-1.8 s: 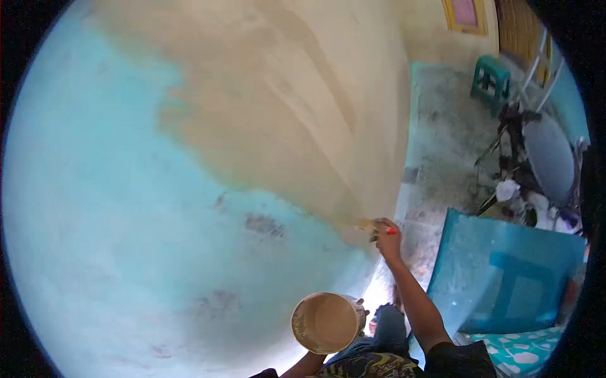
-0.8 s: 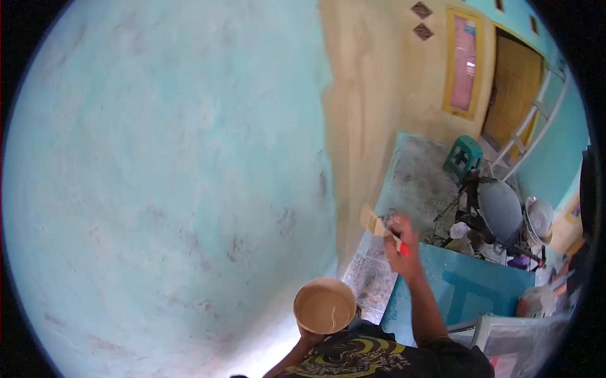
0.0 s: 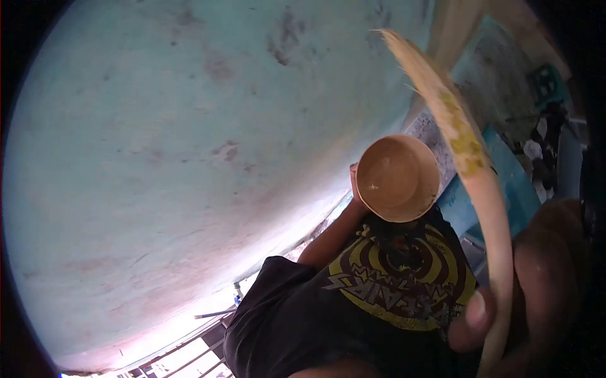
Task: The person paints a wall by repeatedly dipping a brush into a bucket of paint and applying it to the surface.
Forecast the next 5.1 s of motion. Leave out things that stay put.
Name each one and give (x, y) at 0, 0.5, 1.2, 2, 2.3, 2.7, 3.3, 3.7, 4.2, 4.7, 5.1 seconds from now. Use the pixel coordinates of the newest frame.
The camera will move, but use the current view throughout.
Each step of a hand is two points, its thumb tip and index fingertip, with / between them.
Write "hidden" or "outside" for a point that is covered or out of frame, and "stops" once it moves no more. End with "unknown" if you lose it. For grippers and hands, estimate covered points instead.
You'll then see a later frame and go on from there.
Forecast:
small paint bucket: (398, 178) (405, 178) hidden hidden hidden hidden (388, 157) (388, 153) (397, 135) (412, 115) hidden
paintbrush with red-tipped handle: (481, 189) (500, 212) (508, 206) (506, 210) (520, 219) (517, 198) (421, 170) (397, 156) (443, 123) (485, 78) (493, 62)
right hand: (478, 245)/(490, 238) (474, 250)/(499, 257) (477, 235)/(510, 228) (470, 234)/(517, 219) (467, 263)/(518, 249) (494, 224)/(534, 185) (415, 171)/(421, 151) (404, 164)/(404, 156) (446, 130)/(446, 122) (484, 76)/(484, 69) (496, 64)/(497, 58)

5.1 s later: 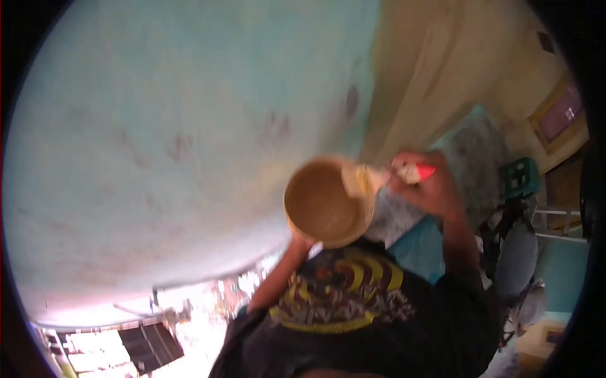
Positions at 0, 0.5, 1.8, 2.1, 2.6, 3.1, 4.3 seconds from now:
paintbrush with red-tipped handle: (384, 177) (406, 166) (424, 164) (426, 164) (422, 166) (424, 163) hidden
right hand: (386, 180)/(393, 172) (408, 164)/(410, 162) (427, 166)/(428, 160) (429, 169)/(429, 163) (426, 175)/(430, 166) (429, 178)/(433, 166) unknown

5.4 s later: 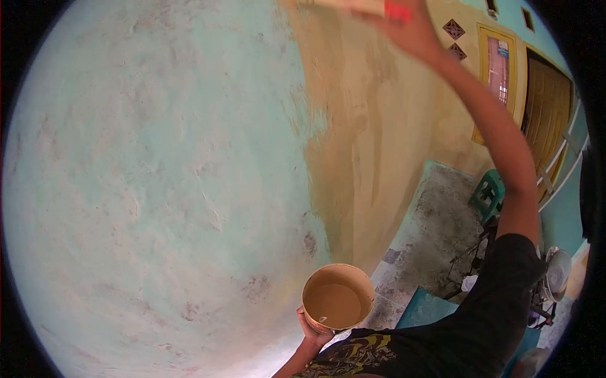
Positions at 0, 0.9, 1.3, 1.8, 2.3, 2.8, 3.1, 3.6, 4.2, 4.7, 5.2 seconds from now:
paintbrush with red-tipped handle: (355, 5) (351, 53) (362, 29) (371, 151) (370, 106) (369, 95) (357, 142) (375, 53) (351, 130) (362, 178) outside
right hand: (367, 17)/(367, 8) (363, 59)/(360, 46) (375, 51)/(370, 39) (381, 156)/(375, 145) (376, 117)/(371, 106) (377, 102)/(372, 91) (368, 150)/(363, 140) (373, 77)/(370, 63) (359, 142)/(351, 132) (369, 168)/(362, 163) outside

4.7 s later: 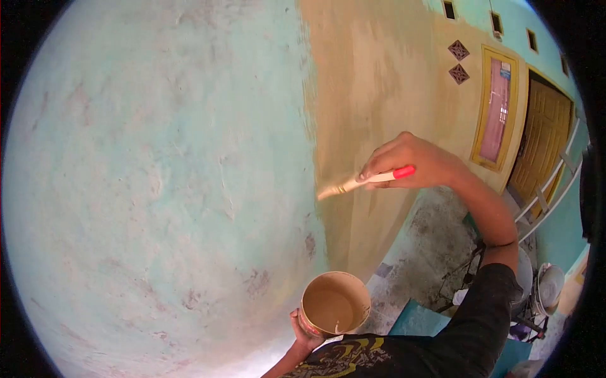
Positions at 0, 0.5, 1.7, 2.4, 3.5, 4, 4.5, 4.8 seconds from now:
small paint bucket: (335, 304) (338, 303) (339, 300) (339, 299) (312, 334) (299, 335) (288, 351) (313, 342)
paintbrush with red-tipped handle: (365, 180) outside (345, 6) outside (338, 252) (356, 323) (334, 348) (365, 337)
left hand: (295, 309)/(320, 300) (297, 308)/(318, 299) (301, 306)/(326, 296) (304, 306)/(323, 296) (276, 329)/(302, 321) (275, 332)/(300, 325) (271, 344)/(291, 340) (294, 340)/(306, 336)
right hand: (372, 172)/(366, 167) (367, 11)/(364, 0) outside outside (347, 257)/(343, 249) (338, 342)/(354, 331) outside/(325, 347) (320, 375)/(353, 336)

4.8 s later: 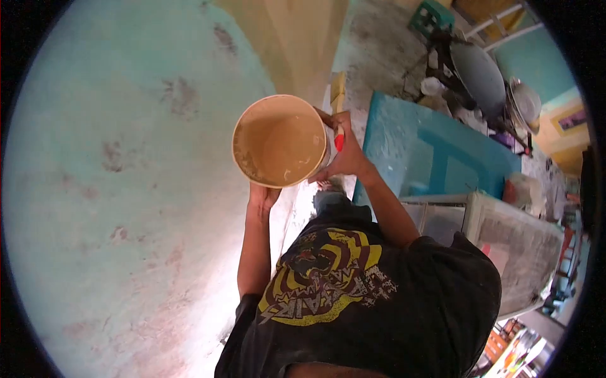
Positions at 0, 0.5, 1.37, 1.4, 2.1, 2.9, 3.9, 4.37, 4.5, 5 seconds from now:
small paint bucket: (282, 142) (373, 152) (388, 159) stops
paintbrush with red-tipped handle: (338, 112) (402, 154) (417, 172) (416, 173) (431, 153) (432, 152) (426, 144) (423, 145) (421, 149) (423, 169)
left hand: (266, 158)/(278, 149) (348, 152)/(357, 154) (342, 131)/(341, 119) (338, 123)/(338, 112) outside unknown
right hand: (312, 181)/(324, 115) (380, 176)/(399, 144) (404, 164)/(415, 167) (404, 163)/(416, 166) (413, 141)/(424, 150) (428, 144)/(429, 148) (423, 141)/(427, 140) (424, 141)/(418, 139) (428, 145)/(419, 148) (423, 160)/(423, 159)

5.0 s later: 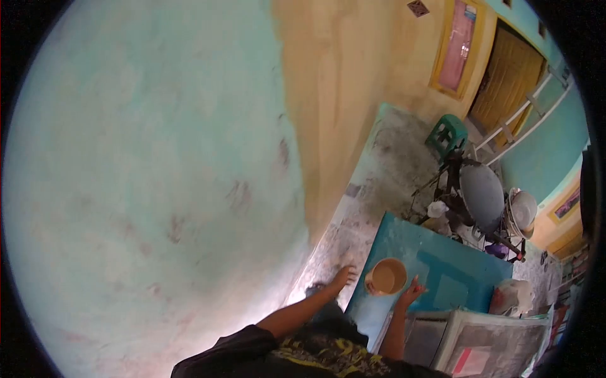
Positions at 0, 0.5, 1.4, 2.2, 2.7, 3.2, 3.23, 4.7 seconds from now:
small paint bucket: (386, 277) (386, 280) (303, 254) (298, 282) (283, 282) (292, 264) (294, 259) (279, 281)
paintbrush with red-tipped handle: (417, 287) (407, 290) (360, 236) (340, 265) (283, 291) (293, 261) (296, 254) (319, 253)
left hand: (354, 269)/(358, 267) (368, 271)/(370, 275) (289, 267)/(305, 256) (322, 299)/(310, 274) (259, 294)/(286, 277) (262, 285)/(287, 260) (263, 281)/(288, 257) (244, 304)/(267, 280)
right hand: (418, 279)/(418, 279) (402, 289)/(408, 284) (341, 250)/(349, 239) (327, 291)/(339, 279) (280, 299)/(287, 288) (291, 266)/(293, 256) (295, 258)/(297, 249) (320, 253)/(327, 248)

